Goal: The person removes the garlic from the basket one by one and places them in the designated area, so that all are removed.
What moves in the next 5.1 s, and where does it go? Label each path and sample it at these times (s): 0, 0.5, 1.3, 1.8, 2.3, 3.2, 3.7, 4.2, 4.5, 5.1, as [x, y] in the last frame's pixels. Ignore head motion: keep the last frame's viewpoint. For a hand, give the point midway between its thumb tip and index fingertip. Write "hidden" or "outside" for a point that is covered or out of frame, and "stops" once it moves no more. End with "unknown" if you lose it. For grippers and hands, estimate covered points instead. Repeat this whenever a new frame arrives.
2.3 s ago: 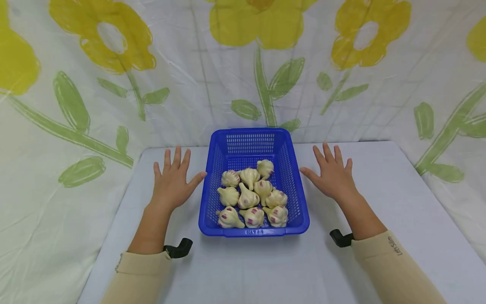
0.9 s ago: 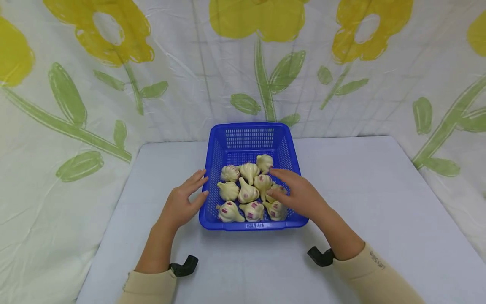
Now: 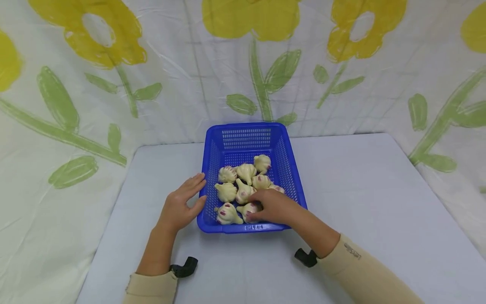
white garlic bulb with purple marks: [250, 212] [251, 212] [251, 212] [250, 211] [246, 206] [246, 205] [246, 204] [246, 204] [246, 202] [274, 171]
right hand: [243, 212] [244, 213] [244, 214] [244, 213] [243, 207] [243, 205] [244, 205] [244, 205] [245, 202] [274, 172]

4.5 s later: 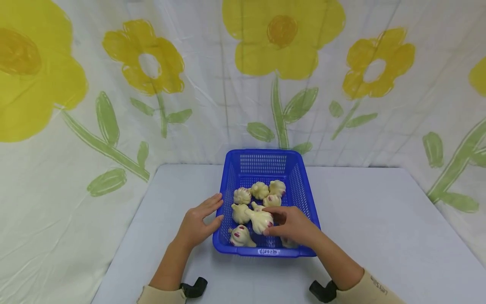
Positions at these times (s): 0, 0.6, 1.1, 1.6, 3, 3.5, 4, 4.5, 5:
white garlic bulb with purple marks: [261, 221] [289, 193] [322, 181] [329, 188] [324, 189] stops
right hand: [260, 221] [290, 194] [322, 183] [329, 186] [326, 185] [326, 185] [326, 185] [336, 181] [312, 180]

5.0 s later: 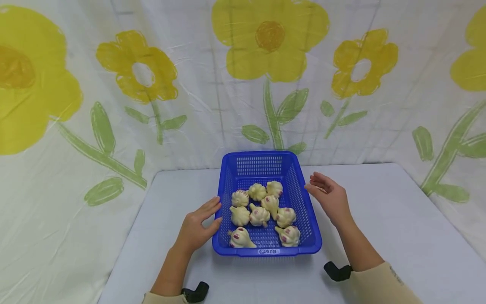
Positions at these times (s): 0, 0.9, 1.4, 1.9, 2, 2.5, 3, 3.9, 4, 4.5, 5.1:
white garlic bulb with purple marks: [289, 236] [289, 236] [288, 237] [284, 236] [281, 236] [269, 236] [264, 229] [264, 218] [265, 215] [295, 184] [340, 172]
right hand: [307, 179] [276, 229] [278, 235] [276, 238] [274, 238] [264, 238] [260, 229] [261, 217] [262, 214] [294, 183] [340, 171]

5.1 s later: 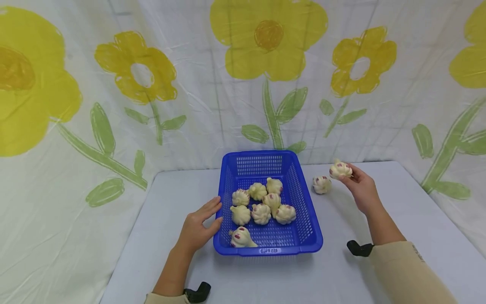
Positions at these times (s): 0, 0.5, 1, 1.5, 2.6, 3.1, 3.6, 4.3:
white garlic bulb with purple marks: [340, 171] [345, 183] [343, 185] stops
right hand: [340, 170] [344, 181] [341, 185] [339, 184] [340, 183] [340, 183] [350, 176] [300, 147]

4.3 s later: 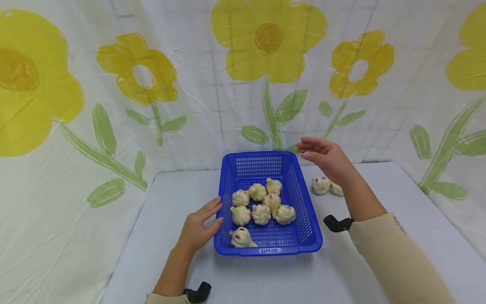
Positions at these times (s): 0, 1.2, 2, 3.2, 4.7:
white garlic bulb with purple marks: [240, 198] [240, 198] [240, 198] [239, 196] [281, 154]
right hand: [299, 148] [233, 187] [236, 193] [236, 195] [277, 152]

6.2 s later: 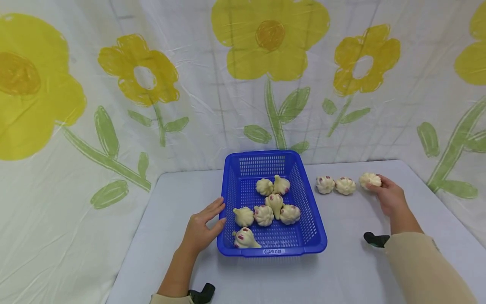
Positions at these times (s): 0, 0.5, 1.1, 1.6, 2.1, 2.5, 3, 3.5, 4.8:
right hand: [367, 178] [363, 180] [364, 181] [363, 181] [364, 181] [364, 181] [366, 178] [362, 147] [262, 157]

